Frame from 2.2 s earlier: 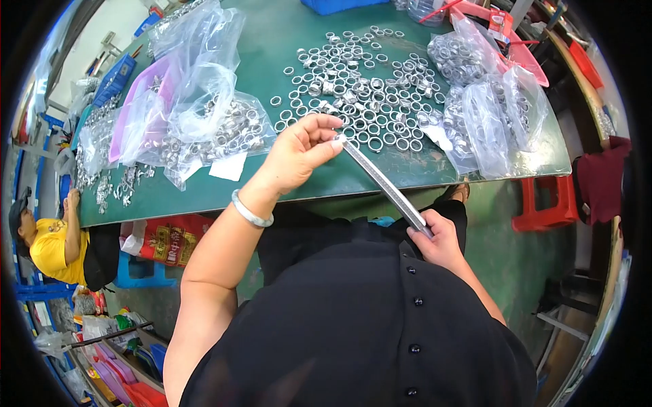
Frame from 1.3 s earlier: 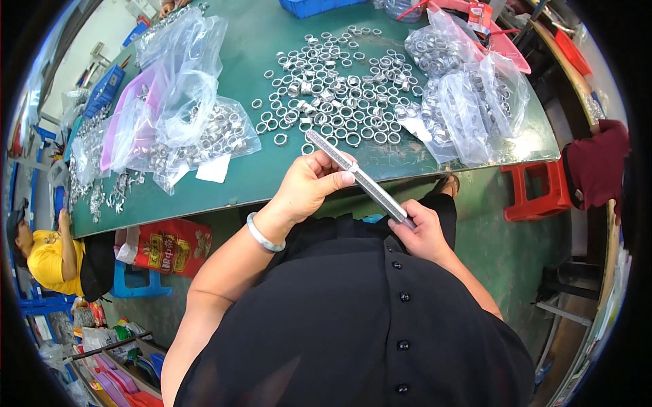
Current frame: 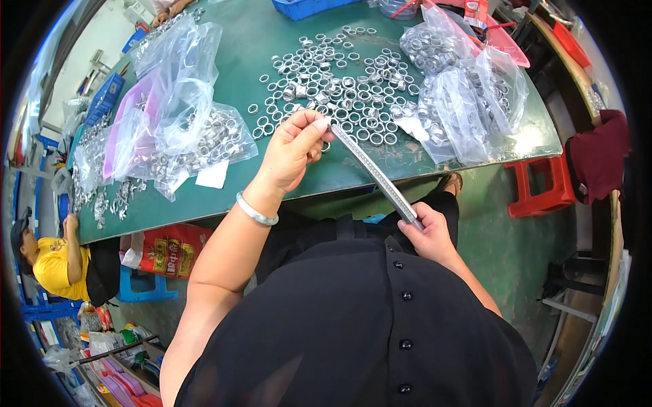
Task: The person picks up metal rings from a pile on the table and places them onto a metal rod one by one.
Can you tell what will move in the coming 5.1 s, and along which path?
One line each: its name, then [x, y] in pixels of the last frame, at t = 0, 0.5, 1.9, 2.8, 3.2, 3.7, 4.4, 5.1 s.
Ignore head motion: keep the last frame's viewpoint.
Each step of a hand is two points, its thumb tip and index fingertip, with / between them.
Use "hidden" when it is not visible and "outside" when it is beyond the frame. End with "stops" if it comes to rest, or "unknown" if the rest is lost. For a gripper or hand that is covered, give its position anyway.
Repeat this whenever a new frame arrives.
tapered metal ring-sizing rod: [378, 175] [371, 180] [372, 175] [393, 179] [406, 175] [396, 168] [383, 171] [392, 181]
silver metal ring: hidden [313, 156] hidden [330, 118] [350, 111] [392, 152] [378, 161] [471, 81]
silver metal ring: [326, 122] [343, 157] hidden hidden hidden hidden hidden hidden
left hand: [323, 121]/[324, 123] [343, 166]/[340, 119] [119, 120]/[114, 112] [319, 114]/[356, 89] [342, 93]/[360, 98] [375, 142]/[397, 145] [369, 163]/[380, 153] [469, 84]/[474, 75]
right hand: [402, 224]/[410, 222] [398, 226]/[405, 222] [398, 223]/[405, 220] [411, 228]/[418, 226] [421, 227]/[428, 226] [416, 219]/[423, 219] [407, 220]/[414, 218] [412, 232]/[419, 230]

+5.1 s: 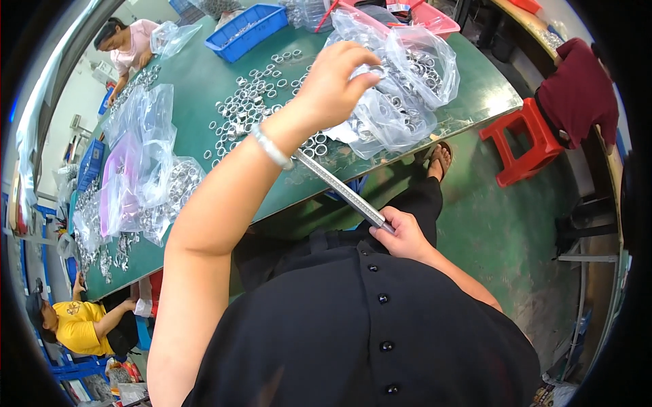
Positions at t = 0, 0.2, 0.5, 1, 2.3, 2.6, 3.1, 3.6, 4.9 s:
tapered metal ring-sizing rod: [341, 187] [345, 187] [362, 180] [362, 171] [321, 179] [317, 178] [317, 179] [318, 180] [357, 166]
silver metal ring: hidden hidden hidden [300, 143] [285, 164] [289, 166] [289, 168] [291, 169] hidden
left hand: [374, 73]/[377, 62] [380, 80]/[379, 73] [301, 89]/[306, 83] [302, 150]/[304, 137] [279, 172]/[284, 156] [287, 174]/[290, 157] [286, 174]/[289, 157] [288, 174]/[293, 159] [312, 155]/[307, 141]
right hand: [373, 230]/[381, 227] [376, 231]/[384, 228] [380, 228]/[387, 227] [377, 220]/[384, 222] [355, 220]/[360, 216] [351, 219]/[357, 214] unknown

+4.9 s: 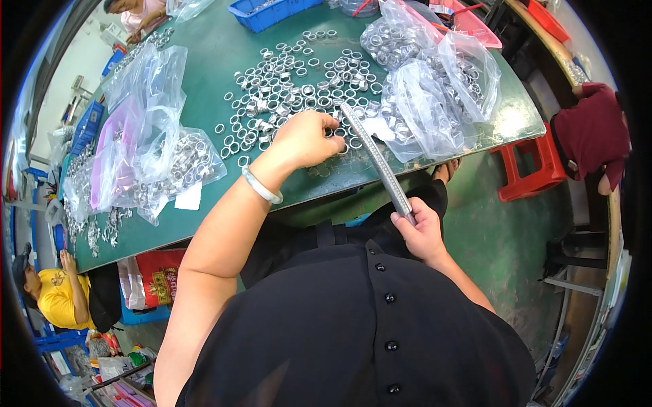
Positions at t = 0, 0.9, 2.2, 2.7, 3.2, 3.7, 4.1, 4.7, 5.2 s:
tapered metal ring-sizing rod: [382, 164] [377, 164] [361, 176] [349, 170] [342, 176] [340, 175] [348, 174] [342, 179] [336, 177]
silver metal ring: [337, 133] [325, 113] [316, 137] [323, 151] [292, 148] [88, 169] hidden hidden hidden
silver metal ring: hidden hidden hidden hidden hidden hidden hidden [246, 116] [271, 128]
left hand: [340, 146]/[334, 129] [317, 106]/[321, 112] [312, 139]/[324, 131] [329, 168]/[338, 151] [290, 153]/[300, 143] [92, 160]/[82, 164] [143, 143]/[143, 124] [241, 130]/[245, 118] [263, 132]/[274, 116]
right hand: [394, 216]/[401, 218] [391, 216]/[399, 218] [384, 225]/[392, 223] [376, 221]/[383, 218] [375, 224]/[382, 220] [374, 223]/[380, 219] [376, 223]/[385, 220] [373, 225]/[380, 221] [369, 223]/[376, 220]

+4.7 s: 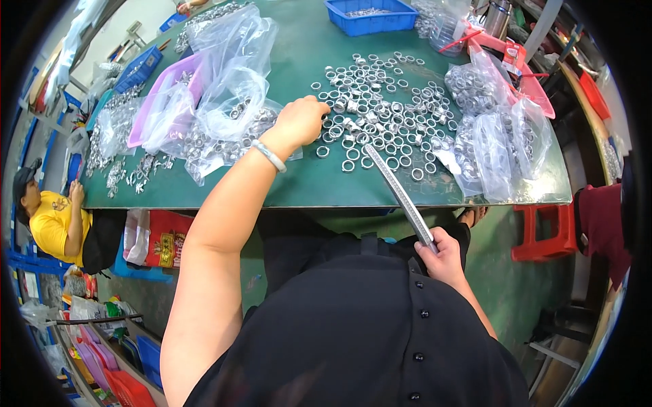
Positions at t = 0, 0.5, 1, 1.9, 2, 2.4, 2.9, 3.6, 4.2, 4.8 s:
tapered metal ring-sizing rod: [402, 196] [399, 193] [397, 193] [396, 195] [395, 196] [387, 203] [416, 193] [403, 196] [399, 199] [409, 196]
silver metal ring: [329, 110] [366, 129] [387, 171] [387, 178] [385, 178] [353, 162] [359, 165] [367, 169] [364, 177] hidden
silver metal ring: hidden hidden hidden hidden hidden hidden [367, 140] [393, 169] [389, 177] [144, 88]
left hand: [321, 121]/[327, 112] [360, 130]/[370, 120] [382, 175]/[389, 136] [384, 183]/[386, 147] [383, 186]/[388, 154] [354, 167]/[360, 159] [374, 149]/[368, 137] [386, 176]/[395, 162] [383, 185]/[392, 172] [155, 85]/[146, 87]

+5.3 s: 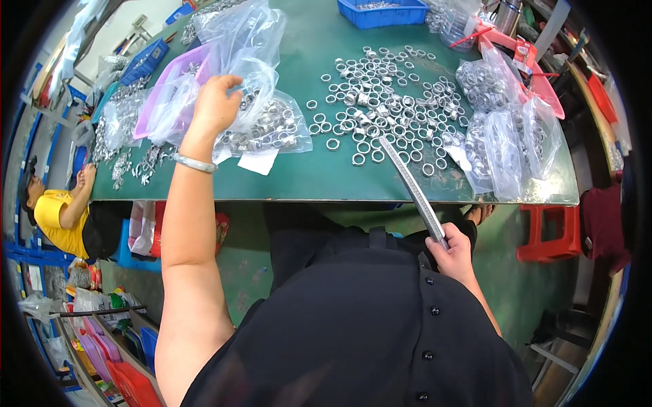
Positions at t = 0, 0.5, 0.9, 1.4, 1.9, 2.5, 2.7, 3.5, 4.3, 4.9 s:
tapered metal ring-sizing rod: [416, 190] [409, 194] [404, 193] [397, 195] [405, 194] [415, 194] [420, 191] [406, 192] [401, 190] [432, 192]
silver metal ring: [333, 144] [336, 144] [364, 148] [394, 185] [395, 187] [345, 128] hidden hidden hidden hidden
silver metal ring: hidden hidden hidden [380, 155] [380, 155] [380, 155] [380, 155] [404, 180] [399, 177] hidden
left hand: [236, 85]/[237, 73] [339, 150]/[336, 138] [359, 148]/[368, 139] [389, 193]/[397, 179] [389, 195]/[397, 181] [338, 126]/[349, 117] [366, 155]/[372, 144] [401, 183]/[401, 171] [397, 180]/[396, 169] [407, 156]/[406, 152]

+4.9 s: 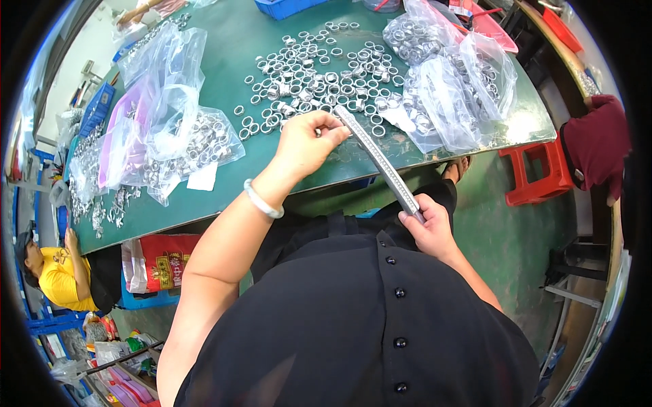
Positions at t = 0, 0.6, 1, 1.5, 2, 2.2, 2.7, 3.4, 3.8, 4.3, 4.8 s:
tapered metal ring-sizing rod: [383, 163] [406, 153] [385, 171] [366, 167] [356, 171] [368, 166] [373, 162] [356, 165] [354, 170] [365, 165] [361, 168]
silver metal ring: [365, 142] [364, 143] [346, 116] [356, 155] [289, 121] [265, 133] hidden hidden hidden hidden hidden
silver metal ring: hidden hidden hidden hidden hidden hidden [302, 119] [345, 157] [343, 162] [257, 126] hidden
left hand: [341, 134]/[340, 130] [369, 148]/[364, 132] [344, 123]/[353, 110] [350, 162]/[360, 146] [289, 128]/[297, 120] [257, 120]/[269, 111] [309, 134]/[306, 126] [343, 161]/[339, 132] [336, 163]/[333, 133] [261, 128]/[265, 128] [299, 150]/[290, 146]
right hand: [403, 216]/[411, 214] [413, 207]/[419, 209] [403, 217]/[410, 217] [394, 213]/[401, 210] [390, 217]/[397, 213] [392, 215]/[399, 213] [394, 214]/[402, 213] [386, 213]/[392, 209] [385, 216]/[392, 212] stops

